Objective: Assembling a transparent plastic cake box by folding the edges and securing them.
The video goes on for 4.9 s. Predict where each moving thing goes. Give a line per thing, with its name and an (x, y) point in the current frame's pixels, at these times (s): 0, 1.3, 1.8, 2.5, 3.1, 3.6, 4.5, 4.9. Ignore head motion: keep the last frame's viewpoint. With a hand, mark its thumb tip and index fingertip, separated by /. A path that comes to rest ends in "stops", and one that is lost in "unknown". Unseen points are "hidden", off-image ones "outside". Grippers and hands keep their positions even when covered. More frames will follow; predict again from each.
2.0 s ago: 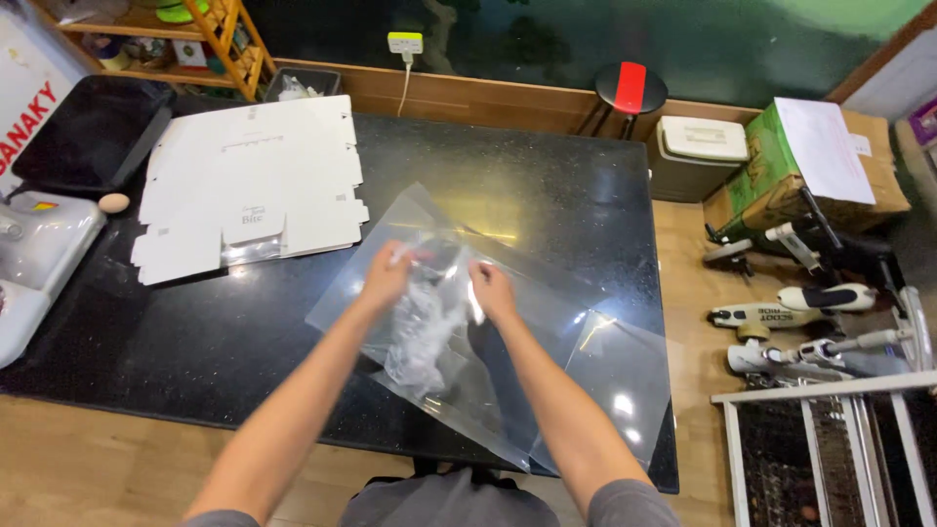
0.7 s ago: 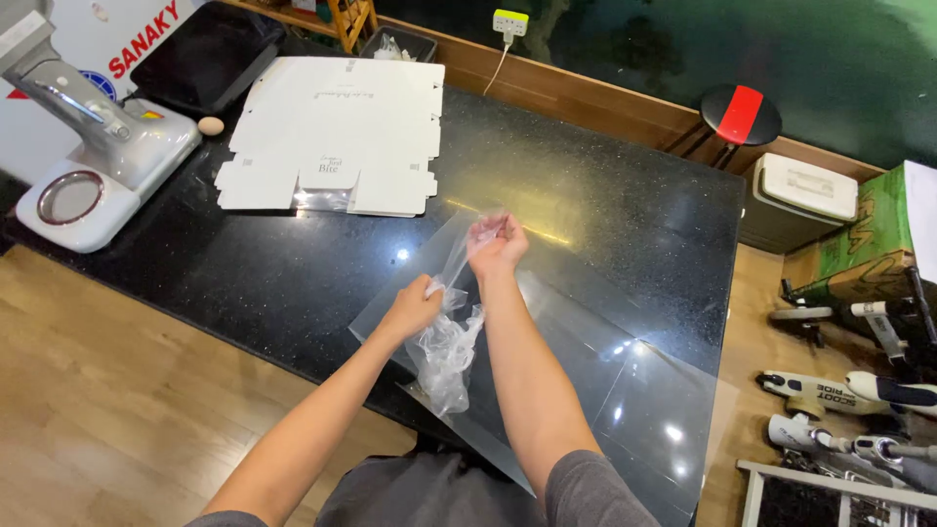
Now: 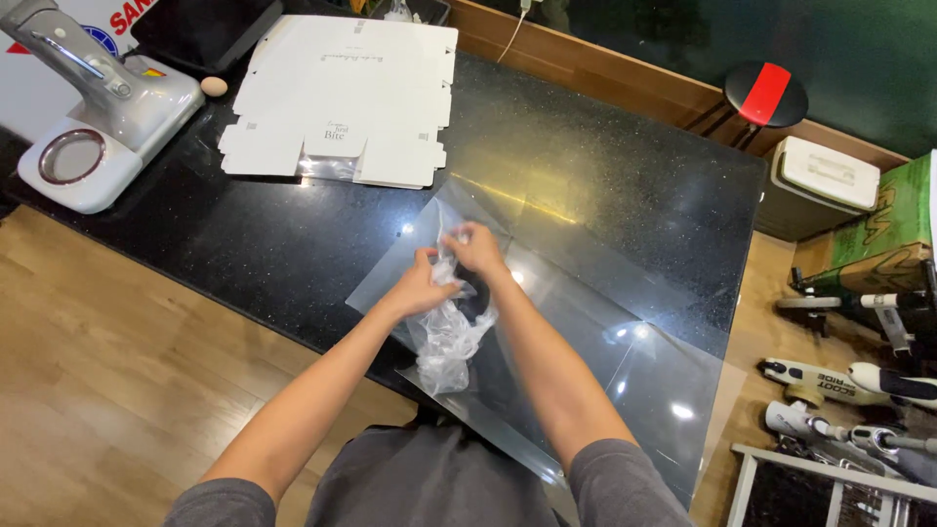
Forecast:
clear plastic cake box sheet: (549, 340) (527, 330) (536, 322) (541, 328) (541, 328) (541, 328) (490, 305) (482, 289)
crumpled translucent protective film: (448, 331) (294, 332) (352, 293) (374, 253) (462, 244) (530, 285) hidden hidden
left hand: (458, 282)/(433, 252) (307, 350)/(285, 312) (373, 249)/(365, 251) (374, 204)/(379, 195) (474, 285)/(461, 235) (516, 281)/(524, 256) (206, 266)/(244, 301) (389, 322)/(392, 298)
right hand: (444, 240)/(453, 233) (400, 320)/(413, 298) (369, 295)/(368, 293) (395, 252)/(389, 238) (469, 219)/(464, 209) (542, 242)/(490, 221) (363, 385)/(380, 342) (430, 301)/(439, 301)

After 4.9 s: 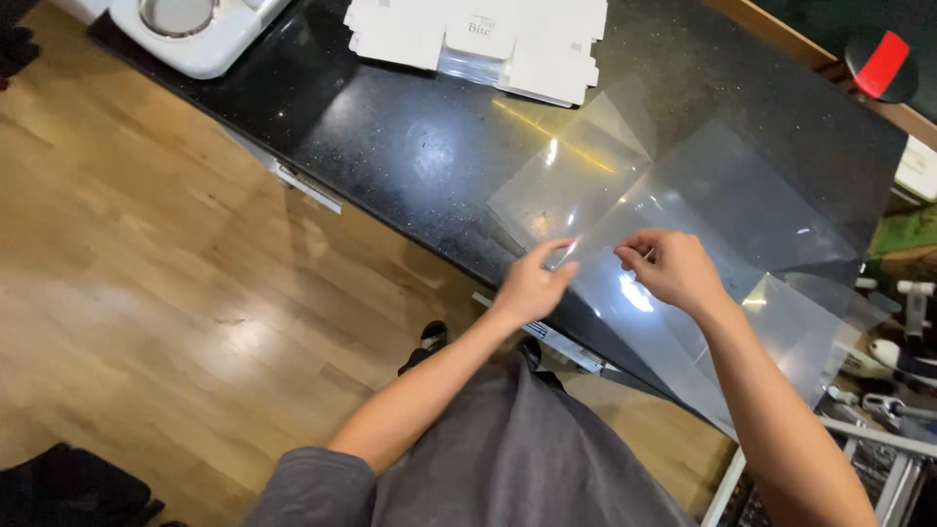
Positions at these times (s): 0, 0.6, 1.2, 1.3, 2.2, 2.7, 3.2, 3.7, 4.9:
clear plastic cake box sheet: (681, 249) (654, 250) (670, 243) (674, 236) (715, 249) (729, 264) (748, 289) (777, 283) (867, 258)
crumpled translucent protective film: hidden (590, 256) (591, 248) (596, 247) (617, 237) (616, 267) hidden hidden hidden
thin translucent protective film sheet: hidden hidden hidden hidden hidden (654, 263) (665, 310) (699, 309) (785, 231)
left hand: (574, 268)/(569, 243) (616, 255)/(610, 254) (622, 243)/(620, 250) (622, 246)/(625, 249) (657, 224)/(652, 235) (629, 228)/(628, 241) (658, 240)/(652, 245) (707, 203)/(703, 221) (899, 49)/(930, 35)
right hand: (620, 253)/(622, 254) (631, 249)/(629, 253) (635, 247)/(634, 251) (644, 245)/(641, 249) (682, 236)/(683, 241) (793, 205)/(789, 210) (900, 220)/(899, 229) outside outside

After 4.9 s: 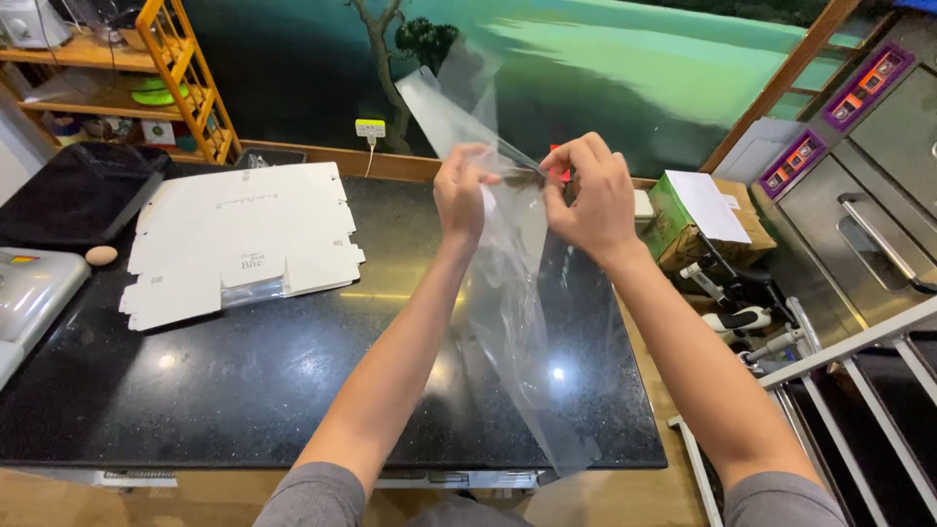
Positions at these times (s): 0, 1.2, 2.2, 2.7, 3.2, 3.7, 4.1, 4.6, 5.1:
clear plastic cake box sheet: (534, 263) (536, 238) (555, 246) (562, 239) (497, 207) (472, 217) (464, 235) (474, 245) (490, 241)
thin translucent protective film sheet: (505, 271) (469, 217) (448, 254) (461, 274) (447, 224) (458, 217) (448, 214) (383, 207) (319, 243)
left hand: (476, 162)/(486, 151) (396, 209)/(402, 184) (342, 211)/(374, 198) (411, 221)/(408, 235) (480, 153)/(465, 154) (480, 196)/(473, 195) (497, 198)/(449, 218) (337, 147)/(373, 181) (174, 199)/(214, 215)
right hand: (545, 179)/(552, 171) (639, 102)/(645, 124) (702, 195)/(692, 202) (713, 183)/(705, 190) (625, 217)/(662, 211) (527, 193)/(540, 191) (509, 197)/(525, 206) (556, 169)/(569, 200) (641, 140)/(650, 174)

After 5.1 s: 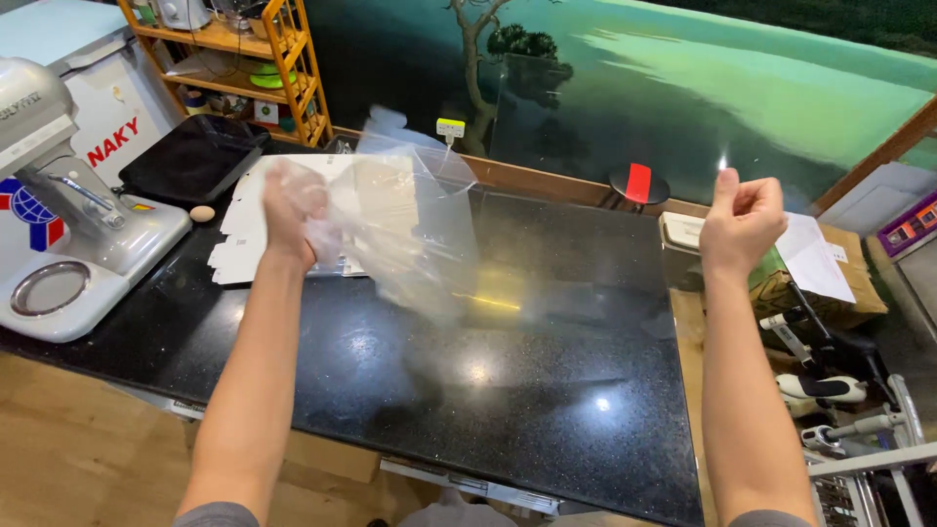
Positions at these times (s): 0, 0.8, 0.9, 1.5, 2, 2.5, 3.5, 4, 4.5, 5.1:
clear plastic cake box sheet: (549, 249) (546, 262) (548, 271) (545, 299) (546, 278) (529, 283) (523, 288) (532, 288) (541, 277) (584, 250)
thin translucent protective film sheet: (388, 227) (423, 246) (433, 246) (465, 298) (434, 288) (407, 281) (400, 266) (406, 281) (413, 299) (353, 323)
left hand: (277, 172)/(305, 189) (400, 201)/(423, 217) (440, 229)/(443, 217) (485, 251)/(480, 248) (402, 237)/(417, 228) (413, 223)/(369, 225) (390, 205)/(370, 198) (415, 235)/(418, 203) (381, 275)/(388, 264) (335, 339)/(324, 340)
right hand: (728, 165)/(733, 203) (713, 174)/(714, 204) (709, 181)/(708, 210) (506, 266)/(516, 230) (514, 220)/(523, 219) (486, 224)/(499, 225) (435, 255)/(448, 258) (462, 230)/(478, 242) (510, 178)/(519, 198) (659, 85)/(649, 124)

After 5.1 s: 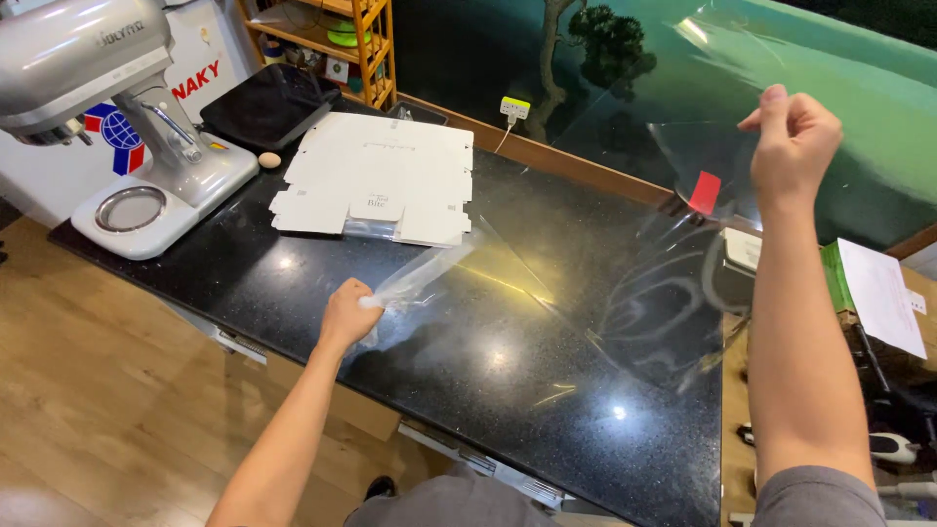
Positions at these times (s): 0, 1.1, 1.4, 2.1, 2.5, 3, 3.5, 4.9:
clear plastic cake box sheet: (644, 256) (584, 288) (584, 288) (584, 288) (584, 288) (584, 288) (584, 288) (554, 316)
thin translucent protective film sheet: (398, 290) (344, 356) (430, 350) (531, 341) (563, 279) (699, 22) (381, 70) hidden
left hand: (383, 303)/(372, 301) (316, 324)/(317, 313) (426, 310)/(417, 299) (569, 332)/(547, 266) (565, 217)/(584, 198) (393, 132)/(399, 125) (394, 170)/(397, 170) (506, 241)/(506, 294)
right hand: (775, 91)/(753, 132) (468, 234)/(491, 203) (461, 387)/(463, 313) (572, 305)/(554, 298) (621, 191)/(539, 177) outside outside (615, 240)/(631, 218)

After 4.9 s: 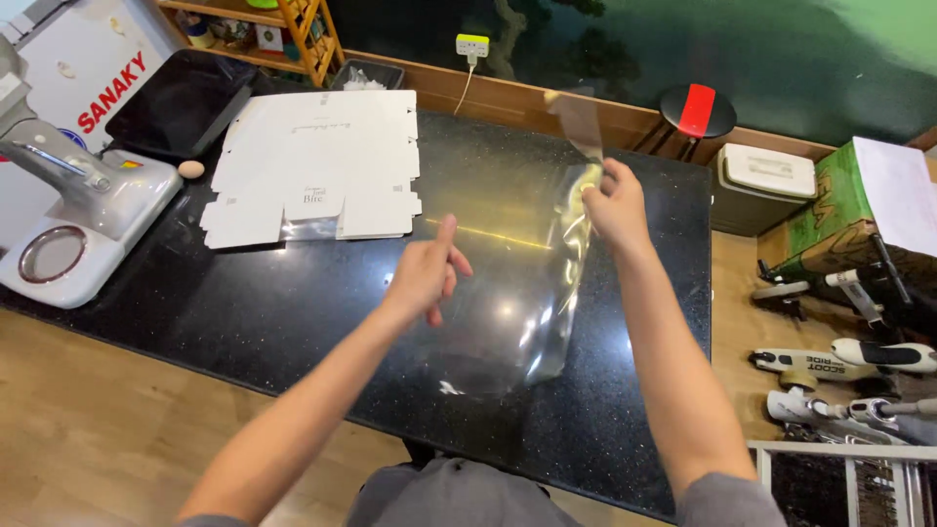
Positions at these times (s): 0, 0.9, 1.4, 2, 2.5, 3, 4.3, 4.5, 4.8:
clear plastic cake box sheet: (534, 278) (560, 229) (585, 260) (589, 274) (589, 284) (581, 274) (588, 270) (580, 269) (581, 277)
left hand: (451, 224)/(466, 278) (548, 280)/(550, 285) (626, 319)/(639, 318) (653, 327)/(664, 330) (652, 332)/(661, 336) (640, 325)/(653, 331) (608, 329)/(615, 337) (595, 326)/(607, 338) (594, 319)/(595, 340)
right hand: (586, 189)/(604, 160) (532, 383)/(558, 329) (650, 327)/(662, 306) (673, 347)/(684, 343) (656, 342)/(663, 329) (643, 340)/(648, 327) (611, 336)/(621, 322) (596, 336)/(617, 322) (596, 333)/(619, 324)

